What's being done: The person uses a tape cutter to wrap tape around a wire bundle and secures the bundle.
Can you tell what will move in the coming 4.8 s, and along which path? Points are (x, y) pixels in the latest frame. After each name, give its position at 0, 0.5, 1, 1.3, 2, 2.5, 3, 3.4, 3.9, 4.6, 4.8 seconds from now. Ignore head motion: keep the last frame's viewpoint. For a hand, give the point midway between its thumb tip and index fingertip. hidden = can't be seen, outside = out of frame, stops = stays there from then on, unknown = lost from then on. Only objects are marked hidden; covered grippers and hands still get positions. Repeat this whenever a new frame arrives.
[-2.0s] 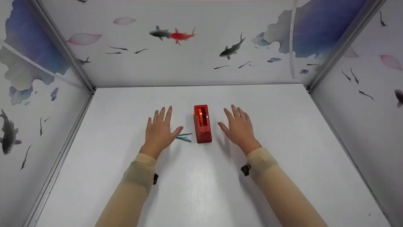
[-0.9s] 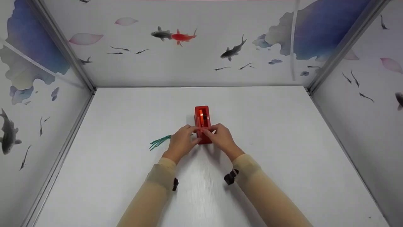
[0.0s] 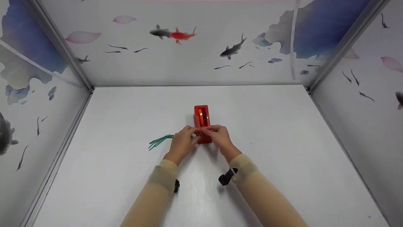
clear tape strip: (203, 128) (204, 129) (205, 133) (205, 135) (205, 138) stops
left hand: (204, 135) (204, 135) (204, 135) (204, 135) (204, 135) (192, 134) (175, 136) (168, 139) (167, 140) stops
right hand: (206, 129) (209, 131) (210, 137) (210, 140) (210, 145) stops

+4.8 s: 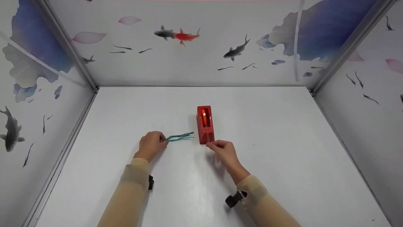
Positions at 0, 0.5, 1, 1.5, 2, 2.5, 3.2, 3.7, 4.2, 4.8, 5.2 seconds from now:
green wire bundle: (171, 138) (170, 136) (170, 136) (173, 139) (187, 140) (203, 138) (211, 137) (211, 139) (211, 138) (209, 136) (208, 135)
left hand: (170, 143) (168, 140) (168, 139) (170, 142) (186, 143) (202, 140) (206, 138) stops
right hand: (211, 145) (210, 145) (211, 144) (211, 144) (211, 143) (210, 144) (211, 145) (212, 149) (219, 134) (213, 136) (212, 138)

